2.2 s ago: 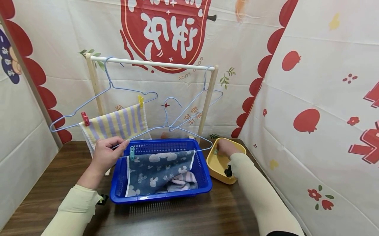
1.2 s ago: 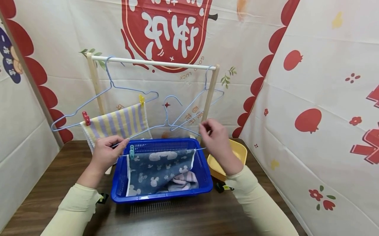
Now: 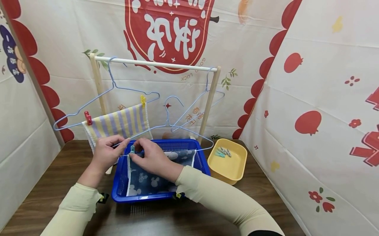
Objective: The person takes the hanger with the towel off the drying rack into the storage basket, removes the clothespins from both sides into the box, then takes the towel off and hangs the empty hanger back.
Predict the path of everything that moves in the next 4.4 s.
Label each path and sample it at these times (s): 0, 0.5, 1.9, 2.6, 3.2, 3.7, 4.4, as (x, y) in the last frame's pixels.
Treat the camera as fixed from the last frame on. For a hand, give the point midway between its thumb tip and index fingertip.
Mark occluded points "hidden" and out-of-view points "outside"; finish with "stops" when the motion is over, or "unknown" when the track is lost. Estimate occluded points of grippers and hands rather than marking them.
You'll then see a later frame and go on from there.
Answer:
dark blue Mickey-print towel: (151, 180) (151, 179) (152, 175) (156, 171) stops
teal clothespin: (133, 150) (133, 149) (144, 140) (195, 120) (217, 130) (218, 144) (216, 155)
right hand: (138, 152) (137, 151) (148, 142) (198, 122) (221, 131) (221, 146) (224, 157)

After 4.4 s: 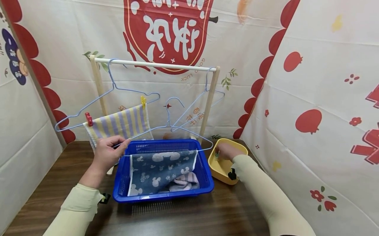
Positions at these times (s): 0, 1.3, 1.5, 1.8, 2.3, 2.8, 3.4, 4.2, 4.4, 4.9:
dark blue Mickey-print towel: (158, 172) (157, 171) (157, 171) (157, 173) (157, 173) (157, 172) (156, 168) (153, 161) (153, 159) (155, 154)
right hand: (224, 157) (219, 136) (195, 142) (171, 153) (169, 156) (170, 154) (169, 147) (169, 139) (170, 137) (176, 129)

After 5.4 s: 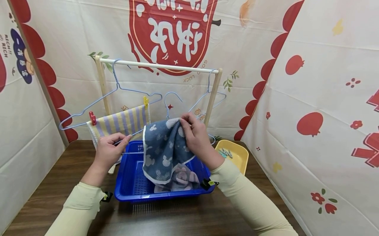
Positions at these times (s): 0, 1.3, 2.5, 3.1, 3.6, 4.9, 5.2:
light blue wire hanger: (168, 118) (143, 130) (168, 120) stops
dark blue Mickey-print towel: (164, 148) (171, 136) (152, 171) (151, 176) (148, 177) (150, 177) (152, 176)
right hand: (186, 120) (204, 105) (168, 144) (164, 158) (160, 160) (169, 169) (187, 160)

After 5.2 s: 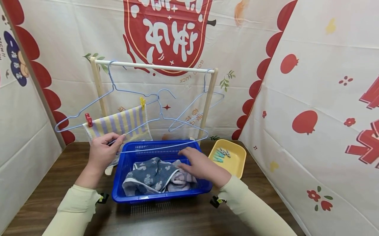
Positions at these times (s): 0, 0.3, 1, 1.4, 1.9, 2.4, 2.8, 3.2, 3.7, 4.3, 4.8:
light blue wire hanger: (162, 119) (161, 118) (156, 116) (143, 110) (119, 91) (139, 79) (161, 75) (168, 85) (172, 92) stops
left hand: (129, 141) (126, 141) (120, 142) (101, 139) (77, 129) (106, 112) (130, 104) (140, 109) (147, 120) (141, 118) (88, 107)
right hand: (184, 160) (200, 153) (204, 155) stops

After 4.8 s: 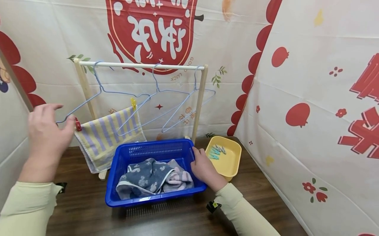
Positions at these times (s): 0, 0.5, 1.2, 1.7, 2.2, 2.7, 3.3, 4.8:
light blue notched wire hanger: (102, 92) (103, 91) (104, 92) (104, 92) (95, 85) (81, 84) (91, 91) (151, 112)
yellow and purple striped towel: (108, 137) (109, 137) (112, 136) (110, 137) (107, 133) (102, 133) (113, 144) (147, 161)
red clothespin: (78, 125) (78, 125) (83, 128) (82, 128) (75, 124) (60, 129) (61, 136) (115, 140)
yellow clothespin: (134, 104) (134, 103) (136, 102) (136, 103) (134, 98) (132, 97) (148, 112) (187, 137)
left hand: (74, 111) (70, 119) (77, 125) (74, 124) (64, 120) (50, 124) (54, 126) (112, 133)

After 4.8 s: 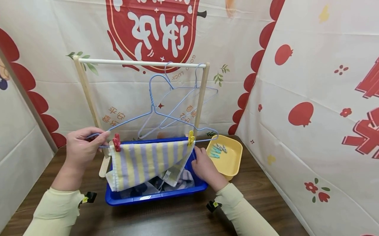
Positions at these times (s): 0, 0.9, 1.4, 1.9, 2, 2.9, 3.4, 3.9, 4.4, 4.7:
light blue notched wire hanger: (153, 112) (160, 111) (157, 115) (161, 125) stops
yellow and purple striped towel: (149, 163) (154, 161) (154, 162) (156, 169) stops
red clothespin: (117, 142) (124, 141) (125, 144) (128, 151) (128, 151) stops
yellow clothespin: (191, 138) (196, 136) (192, 135) (191, 144) (191, 146) (191, 146) (191, 146) (192, 146) stops
left hand: (113, 135) (121, 133) (122, 138) (125, 146) (126, 147) stops
right hand: (199, 152) (203, 150) (219, 147) (203, 146) (202, 146) (197, 147) (196, 145) (195, 147) stops

